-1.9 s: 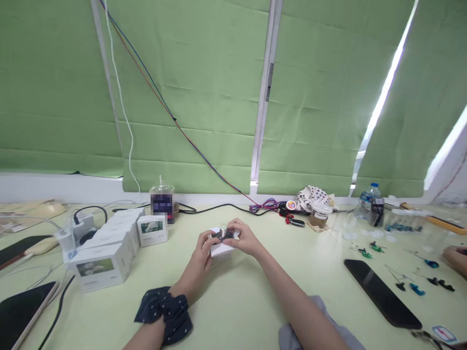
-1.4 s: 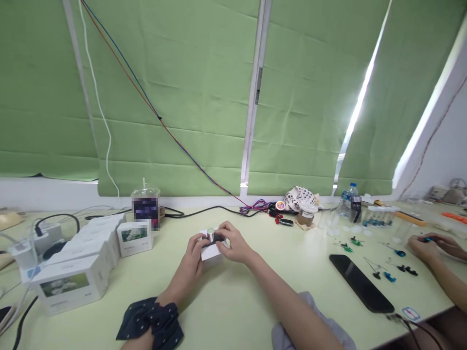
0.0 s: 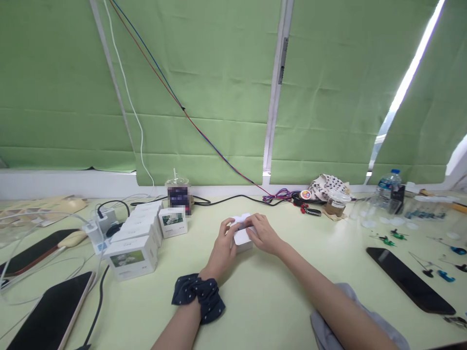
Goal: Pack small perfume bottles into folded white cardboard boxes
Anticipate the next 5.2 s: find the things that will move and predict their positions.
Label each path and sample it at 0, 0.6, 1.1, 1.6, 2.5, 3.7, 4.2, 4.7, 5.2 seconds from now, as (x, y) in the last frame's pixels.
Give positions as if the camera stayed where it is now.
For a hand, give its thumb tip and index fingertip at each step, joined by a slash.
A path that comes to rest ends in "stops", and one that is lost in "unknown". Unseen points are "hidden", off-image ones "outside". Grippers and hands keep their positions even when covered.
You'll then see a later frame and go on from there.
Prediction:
left hand: (232, 242)/(242, 227) (236, 236)/(234, 225) (235, 237)/(233, 225) (234, 238)/(234, 225) (230, 238)/(237, 230) (236, 231)/(234, 227) (236, 231)/(231, 222) (238, 231)/(237, 226) (239, 236)/(234, 223)
right hand: (248, 230)/(242, 226) (246, 228)/(240, 229) (246, 232)/(242, 227) (247, 232)/(245, 228) (250, 231)/(251, 222) (249, 220)/(246, 224) (248, 220)/(245, 223) (248, 222)/(246, 223) (243, 232)/(243, 224)

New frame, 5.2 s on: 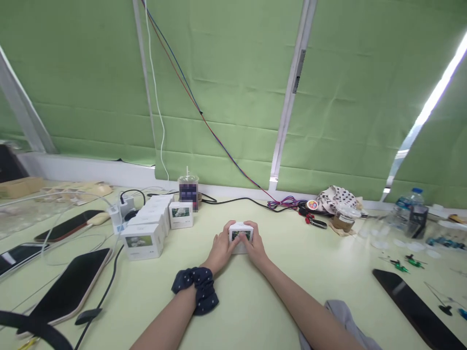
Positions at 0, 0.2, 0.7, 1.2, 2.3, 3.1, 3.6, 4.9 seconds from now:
white perfume box with dark green picture: (241, 237) (240, 237) (207, 232) (192, 230) (178, 213) (177, 223) stops
left hand: (238, 236)/(235, 223) (237, 237)/(234, 223) (207, 230)/(201, 214) (210, 230)/(214, 216) (187, 222)/(188, 208) (194, 229)/(201, 212) (196, 236)/(209, 220) (179, 245)/(177, 226)
right hand: (242, 232)/(243, 225) (242, 234)/(245, 222) (231, 252)/(224, 235) (232, 251)/(226, 245) (232, 251)/(226, 245) (233, 247)/(230, 239) (231, 245)/(232, 235) (237, 259)/(240, 244)

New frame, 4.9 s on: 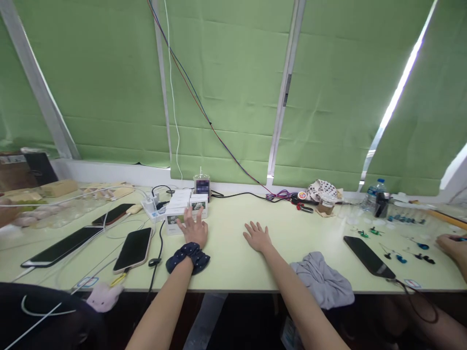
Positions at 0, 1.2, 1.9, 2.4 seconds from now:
left hand: (203, 221)/(201, 208) (203, 219)/(195, 207) (197, 214)/(195, 200) (197, 212)/(192, 199)

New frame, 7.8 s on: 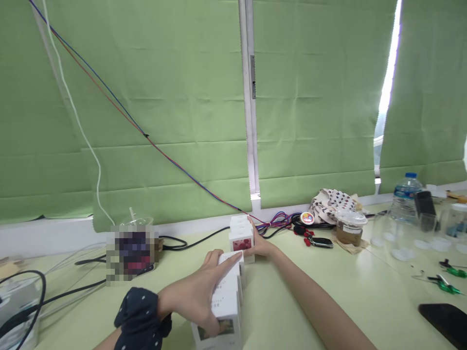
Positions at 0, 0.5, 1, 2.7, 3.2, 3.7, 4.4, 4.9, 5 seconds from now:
row of white perfume boxes: hidden (238, 246) (237, 259) (238, 250) stops
white perfume box with pale flower picture: (217, 329) (242, 301) (245, 296) (257, 308) (245, 329) (241, 329) (218, 348) (193, 319) (189, 317)
left hand: (218, 337)/(240, 250) (251, 290)/(246, 234) (224, 263)/(240, 253) (255, 338)/(251, 315) outside/(247, 308) outside/(239, 310) (214, 307)/(225, 283) (181, 299)/(188, 298) (180, 300)/(185, 300)

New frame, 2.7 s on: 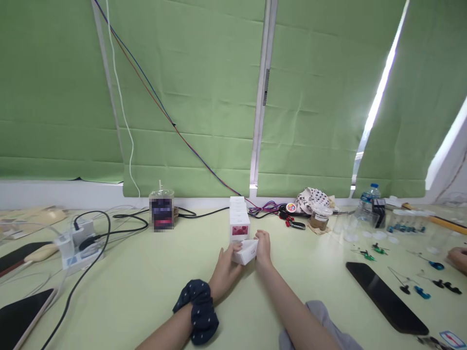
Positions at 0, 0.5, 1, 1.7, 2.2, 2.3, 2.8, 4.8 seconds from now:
white perfume box with pale flower picture: (246, 252) (238, 259) (236, 257) (223, 260) (209, 246) (207, 245) (210, 246) (192, 238)
left hand: (244, 261)/(242, 252) (244, 272)/(240, 248) (242, 268)/(235, 248) (224, 240)/(228, 234) (203, 236)/(204, 238) (202, 236)/(202, 240) (206, 238)/(203, 242) (191, 232)/(177, 230)
right hand: (257, 233)/(255, 229) (243, 237)/(241, 245) (246, 250)/(246, 245) (244, 243)/(240, 238) (224, 262)/(222, 249) (223, 260)/(223, 250) (227, 255)/(229, 245) (240, 247)/(242, 249)

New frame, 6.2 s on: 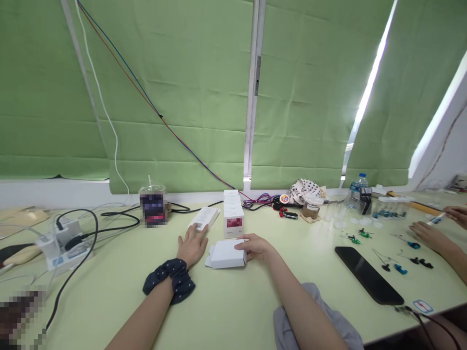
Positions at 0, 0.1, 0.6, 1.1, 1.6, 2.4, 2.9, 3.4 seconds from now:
white perfume box with pale flower picture: (204, 220) (201, 219) (199, 218) (199, 218) (200, 217) (202, 216) (195, 212) (196, 212)
folded white cardboard insert: (227, 254) (227, 253) (227, 247) (223, 240) (200, 227) (268, 213) (266, 220) (266, 220)
left hand: (205, 237)/(205, 225) (205, 234)/(204, 222) (222, 256)/(223, 237) (220, 240)/(221, 242) (193, 223)/(193, 228) (204, 232)/(203, 222) (209, 227)/(205, 215) (231, 242)/(225, 234)
right hand: (234, 248)/(238, 240) (235, 247)/(238, 240) (240, 246)/(240, 241) (221, 255)/(237, 236) (229, 263)/(241, 251) (269, 215)/(269, 212) (239, 228)/(241, 209) (237, 232)/(234, 227)

